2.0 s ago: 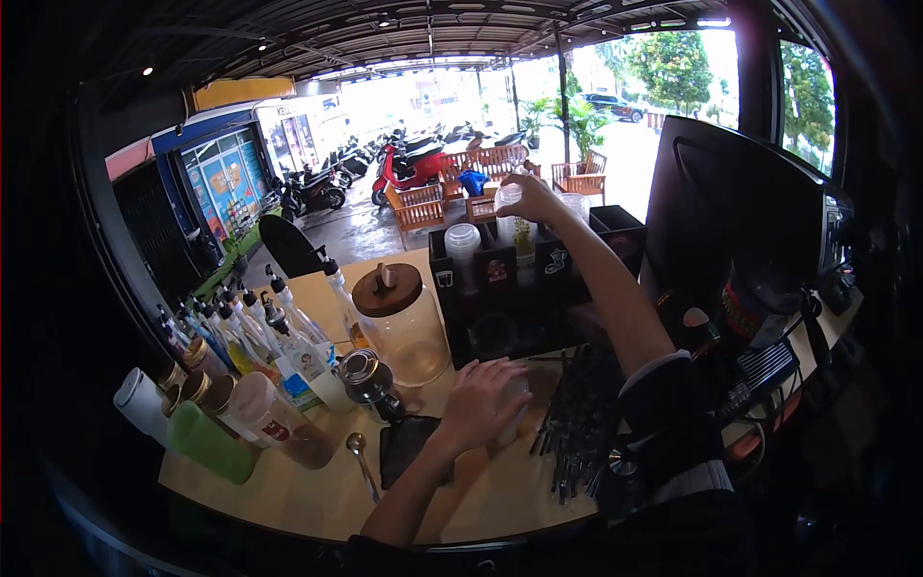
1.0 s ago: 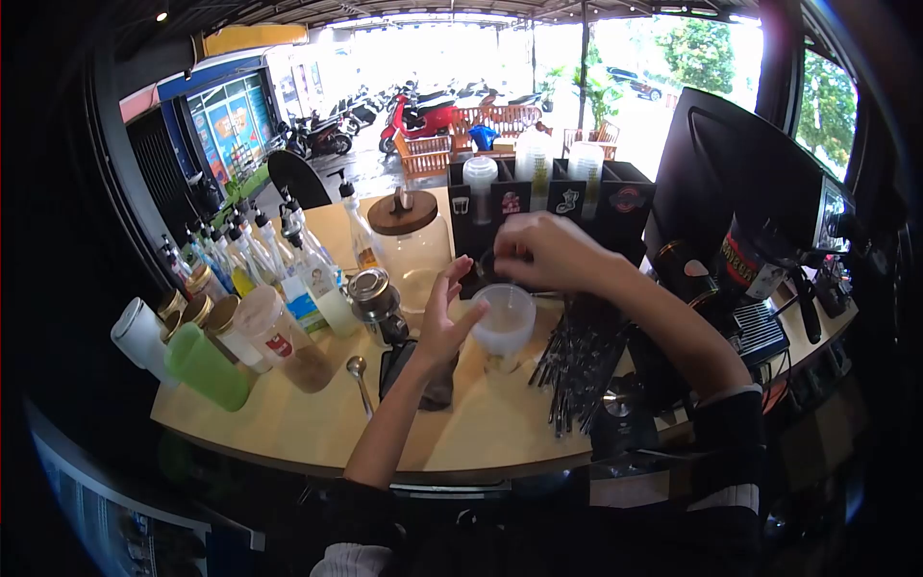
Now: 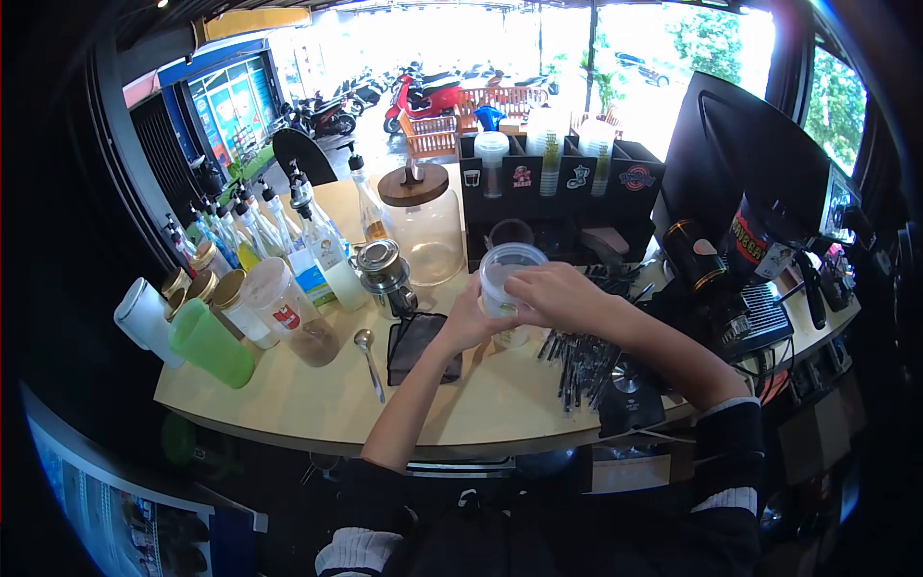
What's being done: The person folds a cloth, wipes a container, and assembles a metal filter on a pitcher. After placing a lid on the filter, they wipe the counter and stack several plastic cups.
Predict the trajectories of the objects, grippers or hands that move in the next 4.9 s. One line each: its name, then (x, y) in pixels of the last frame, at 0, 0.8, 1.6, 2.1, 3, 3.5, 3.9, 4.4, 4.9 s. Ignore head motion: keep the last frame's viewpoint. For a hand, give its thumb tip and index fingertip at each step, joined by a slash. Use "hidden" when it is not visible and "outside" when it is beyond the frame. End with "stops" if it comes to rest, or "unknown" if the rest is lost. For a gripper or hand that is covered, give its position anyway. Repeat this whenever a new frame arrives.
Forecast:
clear printed plastic cups: (508, 284) (529, 243) (572, 202) (619, 119) (597, 136) stops
left hand: (522, 319)/(497, 263) (512, 279)/(484, 220) (572, 233)/(524, 153) (575, 271)/(572, 229) (570, 288)/(565, 270) (565, 285)/(560, 265) (498, 223)/(496, 202) (516, 323)/(484, 254) (521, 328)/(508, 275)
right hand: (519, 312)/(519, 290) (578, 246)/(564, 229) (598, 226)/(619, 172) (604, 108)/(628, 77) (585, 128)/(589, 109) (581, 127)/(600, 97) (540, 198)/(547, 192) (526, 320)/(520, 312) (523, 326)/(520, 311)

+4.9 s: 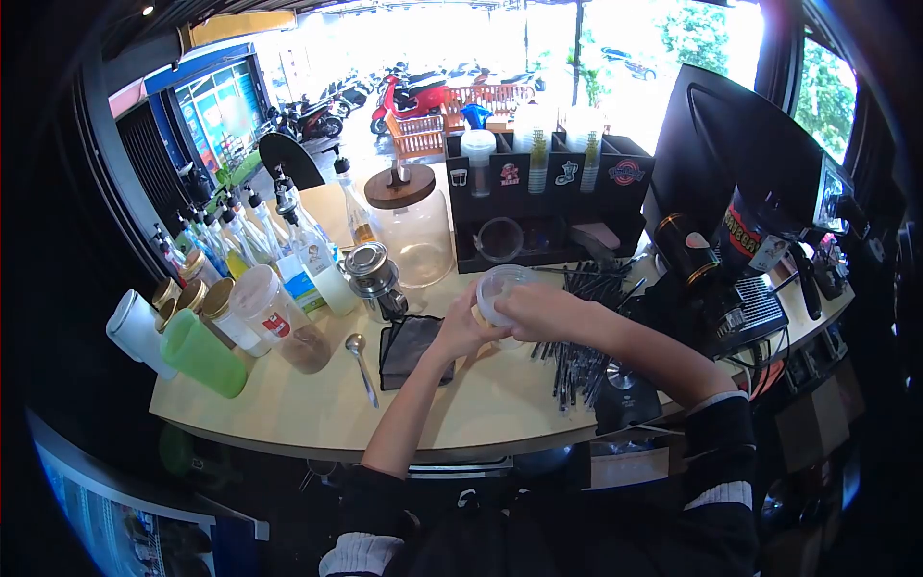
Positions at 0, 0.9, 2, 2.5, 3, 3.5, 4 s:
clear printed plastic cups: (502, 299) (524, 250) (536, 247) (530, 231) (551, 201) (544, 96) (533, 119)
left hand: (513, 329)/(498, 275) (503, 287)/(475, 232) (509, 275)/(482, 220) (514, 235)/(472, 195) (569, 236)/(496, 141) (539, 285)/(534, 266) (537, 286)/(534, 272)
right hand: (515, 326)/(511, 311) (577, 250)/(559, 236) (586, 265)/(571, 250) (570, 268)/(564, 244) (544, 223)/(551, 163) (523, 80)/(539, 48) (515, 111)/(518, 86)

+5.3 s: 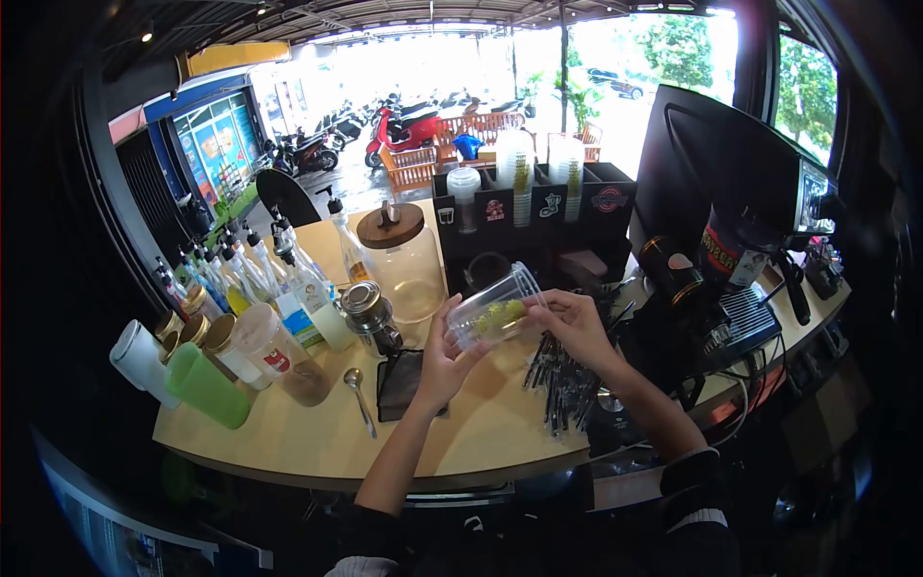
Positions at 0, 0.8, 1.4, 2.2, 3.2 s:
clear printed plastic cups: (493, 310) (512, 308) (514, 273) (577, 128) (569, 151)
left hand: (488, 341)/(460, 293) (493, 331)/(472, 285) (506, 278)/(477, 244) (531, 333)/(533, 315) (533, 332)/(535, 314)
right hand: (533, 303)/(521, 302) (565, 306)/(550, 297) (554, 295)/(579, 250) (560, 121)/(574, 89) (556, 147)/(557, 122)

